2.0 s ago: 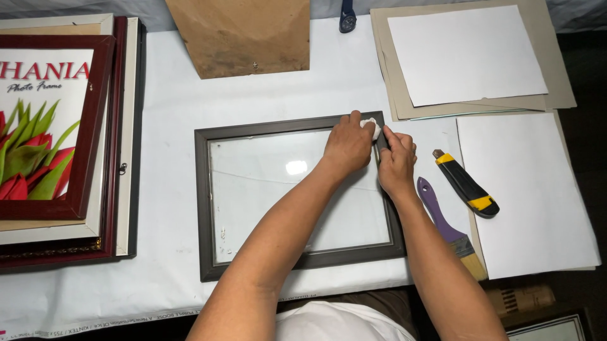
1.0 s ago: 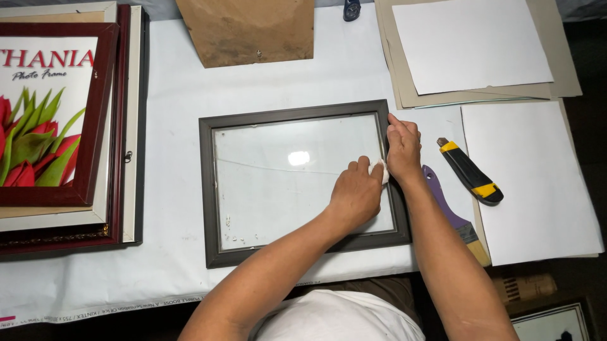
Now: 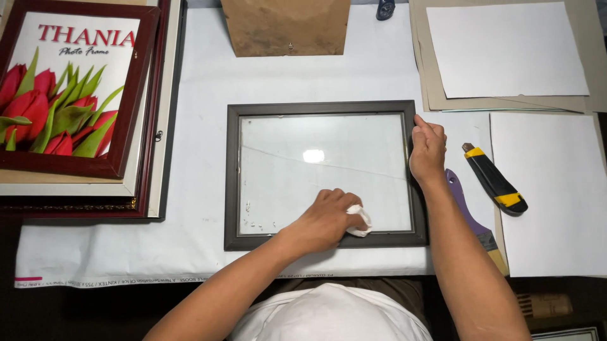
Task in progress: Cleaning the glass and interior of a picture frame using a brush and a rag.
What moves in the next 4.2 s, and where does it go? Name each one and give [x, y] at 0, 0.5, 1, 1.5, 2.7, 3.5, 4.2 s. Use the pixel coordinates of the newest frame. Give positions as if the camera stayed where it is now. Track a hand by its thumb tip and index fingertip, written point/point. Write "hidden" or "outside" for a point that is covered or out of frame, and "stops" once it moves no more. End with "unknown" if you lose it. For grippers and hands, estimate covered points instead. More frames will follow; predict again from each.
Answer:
white cloth rag: [358, 220] [255, 217] [309, 197] [387, 176] [345, 134] [236, 213] [277, 143]
left hand: [335, 237]/[358, 228] [246, 229]/[264, 220] [303, 205]/[305, 209] [221, 187]/[220, 173] [222, 183]/[221, 168] [218, 182]/[218, 168] [227, 182]/[219, 168]
right hand: [419, 132]/[415, 117] [413, 133]/[415, 118] [312, 213]/[319, 178] [390, 194]/[396, 169] [352, 156]/[351, 131] [258, 226]/[237, 205] [302, 162]/[282, 145]

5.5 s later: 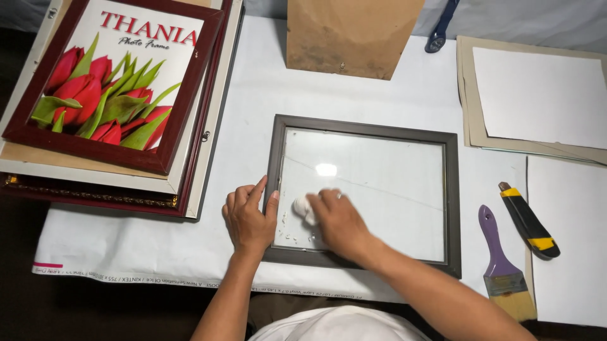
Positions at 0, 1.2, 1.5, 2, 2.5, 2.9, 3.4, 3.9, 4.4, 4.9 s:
white cloth rag: [304, 208] [359, 205] [293, 140] [309, 247] [437, 239] [296, 196] [356, 171] [416, 158] [391, 202] [364, 239]
left hand: [276, 194]/[266, 179] [277, 196]/[269, 182] [271, 195]/[266, 182] [272, 195]/[266, 181] [273, 197]/[267, 184] [276, 198]/[266, 185] [278, 200]/[267, 186] [277, 200]/[267, 185] [324, 213]/[316, 188] [360, 233]/[376, 208]
right hand: [316, 213]/[306, 197] [357, 218]/[366, 200] [301, 154]/[299, 136] [323, 246]/[311, 243] [449, 254]/[445, 232] [299, 215]/[304, 194] [359, 181]/[371, 161] [420, 164]/[431, 156] [390, 206]/[401, 189] [368, 228]/[355, 223]

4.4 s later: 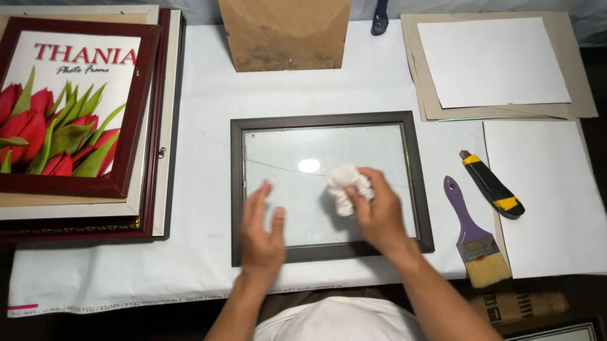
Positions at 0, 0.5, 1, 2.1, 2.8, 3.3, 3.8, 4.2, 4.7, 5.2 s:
white cloth rag: [347, 187] [321, 225] [255, 155] [319, 141] [403, 133] [411, 197] [400, 236] [315, 243] [280, 198] [380, 171]
left hand: [281, 207]/[271, 184] [308, 220]/[327, 194] [257, 160]/[247, 148] [325, 147]/[313, 141] [398, 139]/[401, 132] [404, 198]/[408, 197] [401, 235]/[402, 243] [311, 243]/[317, 248] [285, 209]/[280, 185] [270, 201]/[266, 179]
right hand: [347, 191]/[355, 173] [326, 215]/[316, 212] [395, 173]/[403, 166] [415, 153]/[414, 141] [418, 154]/[416, 141] [418, 153]/[416, 142] [416, 151]/[417, 141] [415, 149]/[415, 140] [321, 221]/[321, 192] [377, 172]/[382, 159]

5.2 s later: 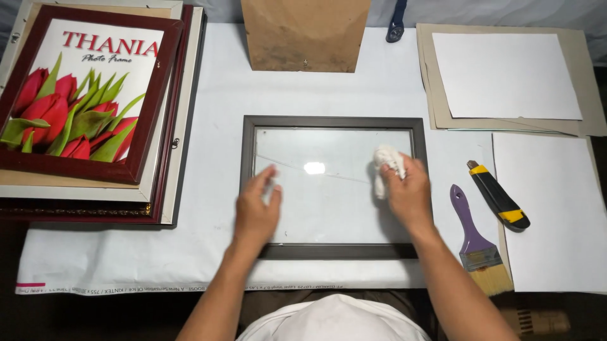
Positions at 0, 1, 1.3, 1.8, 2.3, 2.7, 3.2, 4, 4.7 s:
white cloth rag: [387, 169] [253, 181] [300, 230] [268, 205] [361, 218] [265, 156] [260, 171] [404, 137] [410, 212]
left hand: [277, 191]/[274, 169] [241, 181]/[236, 166] [241, 182]/[237, 167] [242, 182]/[238, 166] [243, 182]/[239, 166] [238, 181]/[237, 165] [245, 181]/[234, 163] [249, 182]/[239, 166] [247, 183]/[237, 167]
right hand: [384, 169]/[389, 157] [263, 184]/[255, 177] [305, 240]/[294, 226] [274, 215]/[271, 197] [365, 236]/[368, 213] [275, 162]/[264, 150] [270, 180]/[258, 172] [416, 155]/[409, 137] [421, 229]/[414, 210]

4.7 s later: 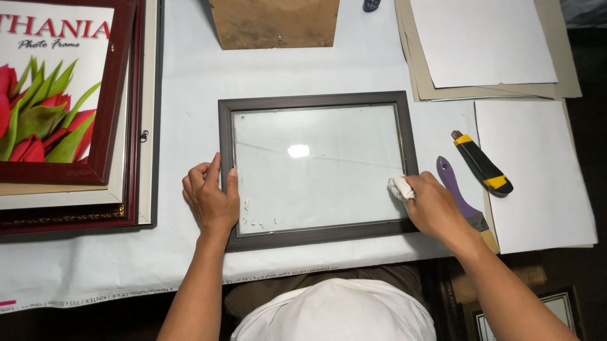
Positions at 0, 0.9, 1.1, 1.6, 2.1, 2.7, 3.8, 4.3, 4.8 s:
white cloth rag: [400, 189] [238, 231] [246, 144] [245, 223] [271, 139] [314, 121] [357, 219] [375, 146] [353, 197]
left hand: [232, 173]/[219, 156] [218, 174]/[217, 156] [224, 173]/[220, 157] [223, 173]/[219, 156] [232, 172]/[217, 157] [234, 173]/[220, 158] stops
right hand: [412, 204]/[404, 186] [238, 217]/[255, 227] [264, 156]/[249, 138] [261, 221]/[255, 219] [285, 138]/[273, 136] [334, 126]/[315, 118] [375, 219]/[357, 218] [396, 151]/[375, 145] [365, 213]/[360, 198]

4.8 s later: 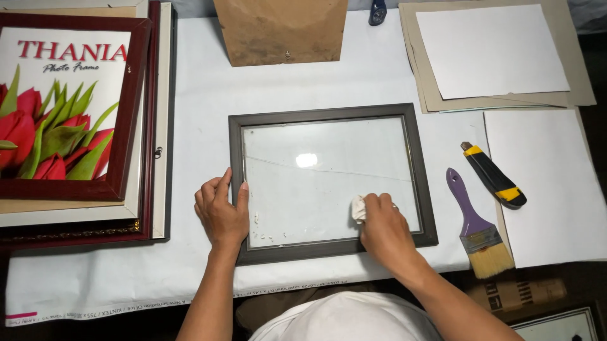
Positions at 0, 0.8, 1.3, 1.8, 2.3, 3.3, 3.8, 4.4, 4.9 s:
white cloth rag: [358, 209] [267, 200] [375, 151] [359, 136] [250, 130] [452, 134] stops
purple-handled paintbrush: [476, 224] [476, 224] [476, 224] [476, 224] [476, 224] [476, 224] [470, 170] [434, 225] [361, 211]
left hand: [244, 186]/[230, 172] [235, 184]/[230, 170] [235, 175]/[229, 162] [233, 173]/[228, 159] [232, 173]/[227, 159] [234, 173]/[229, 158] stops
right hand: [372, 225]/[366, 210] [283, 218]/[276, 200] [379, 167]/[379, 155] [364, 144]/[366, 131] [265, 126]/[257, 143] [472, 158]/[480, 146] [474, 168]/[486, 168] [432, 226]/[430, 229] [355, 216]/[360, 216]

